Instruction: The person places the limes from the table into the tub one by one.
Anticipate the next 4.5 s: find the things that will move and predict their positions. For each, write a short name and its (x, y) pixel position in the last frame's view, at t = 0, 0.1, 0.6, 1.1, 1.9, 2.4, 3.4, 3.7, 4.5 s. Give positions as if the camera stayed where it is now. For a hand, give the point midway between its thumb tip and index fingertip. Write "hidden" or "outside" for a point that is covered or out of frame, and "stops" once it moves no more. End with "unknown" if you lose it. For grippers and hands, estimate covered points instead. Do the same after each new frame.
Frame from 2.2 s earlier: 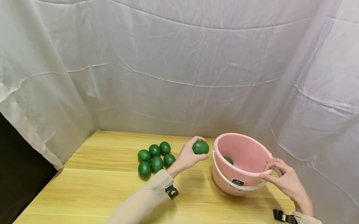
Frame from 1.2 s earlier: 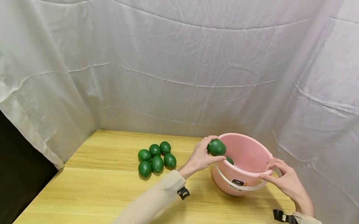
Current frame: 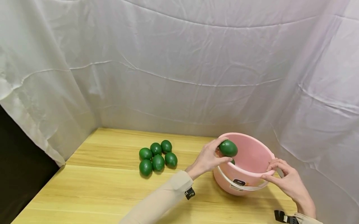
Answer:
left hand: (232, 149) (232, 149) (230, 150) (227, 148) (207, 150) (190, 152) (164, 155) (159, 157) (150, 163)

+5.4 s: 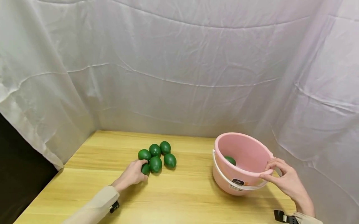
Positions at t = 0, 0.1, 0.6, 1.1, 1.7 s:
green lime: (145, 169) (145, 168) (143, 163) (146, 159) (157, 154)
left hand: (148, 169) (149, 169) (149, 164) (152, 162) (163, 154)

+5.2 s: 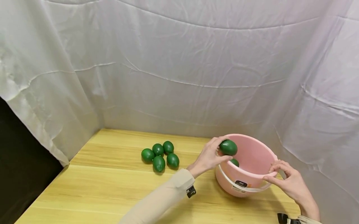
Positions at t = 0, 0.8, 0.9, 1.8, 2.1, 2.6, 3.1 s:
left hand: (232, 147) (227, 149) (225, 149) (194, 149) (189, 149) (183, 150) (176, 153)

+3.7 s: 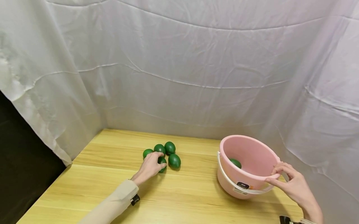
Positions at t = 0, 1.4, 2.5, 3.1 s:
green lime: (162, 164) (162, 167) (165, 161) (176, 154)
left hand: (167, 160) (166, 168) (170, 164) (182, 154)

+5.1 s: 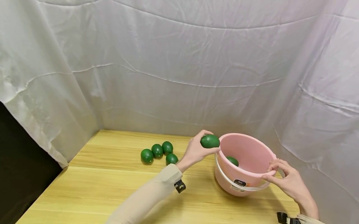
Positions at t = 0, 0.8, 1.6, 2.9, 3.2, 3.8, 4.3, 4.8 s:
green lime: (210, 141) (226, 147) hidden (229, 157) stops
left hand: (218, 142) (231, 147) (230, 147) (209, 147) (201, 148) (187, 152) (179, 157) (178, 159)

